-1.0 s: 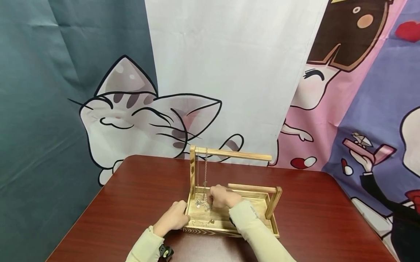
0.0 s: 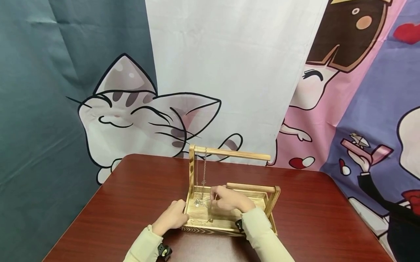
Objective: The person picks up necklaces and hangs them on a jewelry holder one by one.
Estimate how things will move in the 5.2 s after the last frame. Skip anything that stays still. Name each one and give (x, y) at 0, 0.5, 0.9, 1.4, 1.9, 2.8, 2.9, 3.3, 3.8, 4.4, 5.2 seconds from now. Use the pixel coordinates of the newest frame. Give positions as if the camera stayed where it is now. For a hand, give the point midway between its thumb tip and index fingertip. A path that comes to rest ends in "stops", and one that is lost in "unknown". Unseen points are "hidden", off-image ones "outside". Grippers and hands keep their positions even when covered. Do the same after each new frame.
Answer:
silver chain necklace with pendant: (206, 204) (207, 206) (209, 208) (212, 206) (216, 197) (218, 183) (219, 183) (215, 171) (225, 174) (244, 177) (264, 175)
right hand: (214, 205) (217, 207) (217, 203) (217, 192) (218, 180) (219, 161) (218, 159) (219, 153) (227, 152) (248, 154) (272, 152)

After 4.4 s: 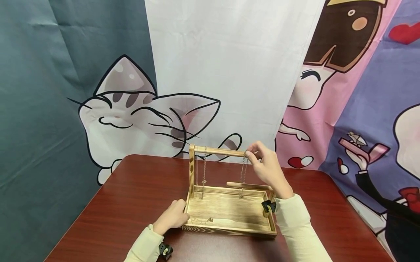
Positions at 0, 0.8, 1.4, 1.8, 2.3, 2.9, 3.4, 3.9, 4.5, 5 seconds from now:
silver chain necklace with pendant: (243, 175) (263, 174) (267, 170) (262, 172) (246, 170) (226, 170) (218, 168) (214, 170) stops
right hand: (247, 153) (271, 151) (274, 149) (268, 147) (252, 147) (229, 146) (220, 144) (216, 146) (214, 150) (215, 153)

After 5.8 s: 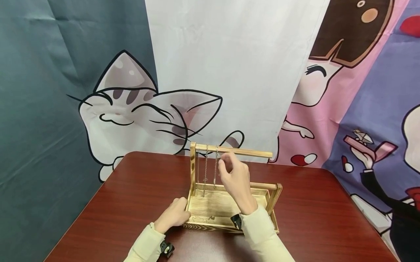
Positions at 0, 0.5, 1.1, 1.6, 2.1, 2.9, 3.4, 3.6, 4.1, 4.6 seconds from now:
thin gold necklace with round pendant: (204, 218) (204, 218) hidden hidden (206, 220) (210, 217) (211, 206) stops
right hand: (219, 161) (204, 199) (196, 220) (198, 221) (209, 220) (212, 219) (213, 204) (213, 203) (215, 201) (211, 198)

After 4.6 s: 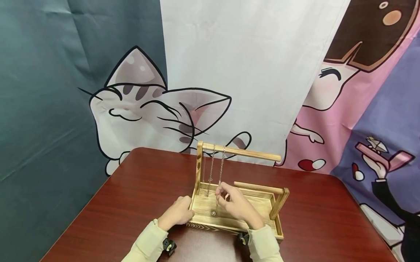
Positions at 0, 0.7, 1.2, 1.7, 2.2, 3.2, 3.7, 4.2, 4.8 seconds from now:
thin gold necklace with round pendant: (216, 205) (217, 203) (224, 193) (229, 179) (227, 171) (236, 172) (250, 173) (264, 175) (275, 175)
right hand: (216, 199) (220, 192) (225, 179) (230, 163) (231, 154) (239, 155) (254, 157) (271, 159) (285, 156)

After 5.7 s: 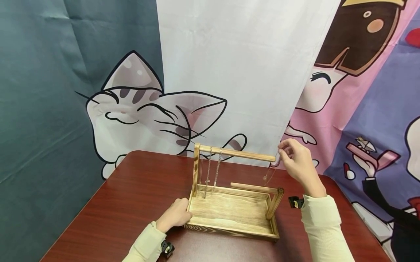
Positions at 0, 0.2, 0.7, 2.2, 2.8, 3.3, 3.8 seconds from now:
thin gold necklace with round pendant: (271, 170) (270, 170) (258, 169) (231, 169) (227, 169) (229, 171) (230, 173)
right hand: (280, 149) (278, 148) (267, 148) (233, 146) (231, 148) (233, 149) (239, 150)

